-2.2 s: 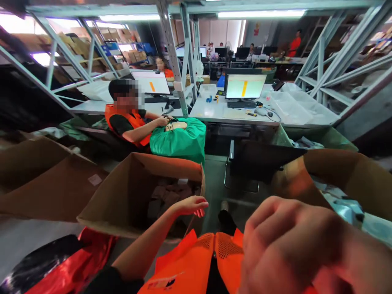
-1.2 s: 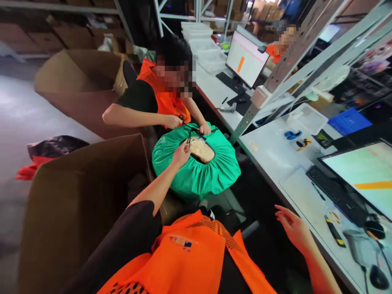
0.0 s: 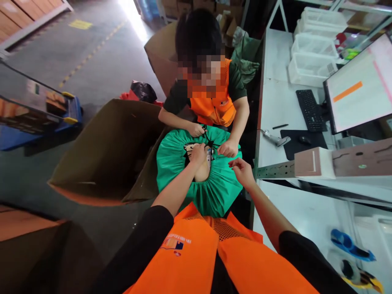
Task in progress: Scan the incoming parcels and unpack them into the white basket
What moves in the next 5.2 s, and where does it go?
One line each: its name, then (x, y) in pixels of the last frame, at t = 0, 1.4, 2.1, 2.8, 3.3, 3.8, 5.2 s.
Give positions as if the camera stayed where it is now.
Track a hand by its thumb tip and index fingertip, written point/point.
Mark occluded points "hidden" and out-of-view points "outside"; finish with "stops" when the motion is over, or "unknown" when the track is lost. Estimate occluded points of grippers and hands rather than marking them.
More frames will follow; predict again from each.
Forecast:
green drawstring sack: (199, 170) (188, 170) (190, 167) (191, 168) (191, 170) stops
left hand: (208, 146)/(207, 149) (199, 155)/(199, 157) (191, 165)/(190, 170) (202, 162)/(204, 160) (182, 183)/(179, 185) (186, 217)/(191, 208) (149, 193)/(154, 197)
right hand: (234, 166)/(234, 168) (202, 179)/(205, 186) (200, 160)/(200, 155) (209, 160)/(210, 157) (209, 167)/(210, 164) (201, 167)/(207, 166) (223, 201)/(223, 199)

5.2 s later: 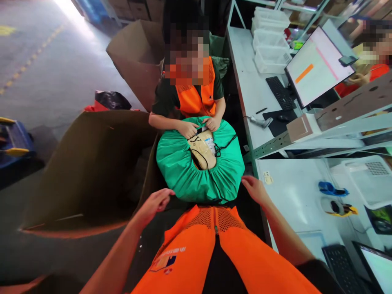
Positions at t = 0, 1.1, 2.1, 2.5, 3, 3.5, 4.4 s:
green drawstring sack: (200, 161) (207, 160) (215, 177) (206, 158) (198, 151) (218, 178) (224, 181)
left hand: (171, 191)/(173, 196) (206, 171)/(203, 167) (230, 201)/(222, 200) (216, 169)/(213, 171) (213, 171)/(207, 172) (227, 215)/(219, 215) (211, 233)/(210, 233)
right hand: (240, 180)/(238, 179) (212, 172)/(212, 169) (229, 201)/(230, 199) (216, 170)/(217, 168) (214, 172)/(215, 171) (248, 203)/(252, 203) (262, 213)/(258, 211)

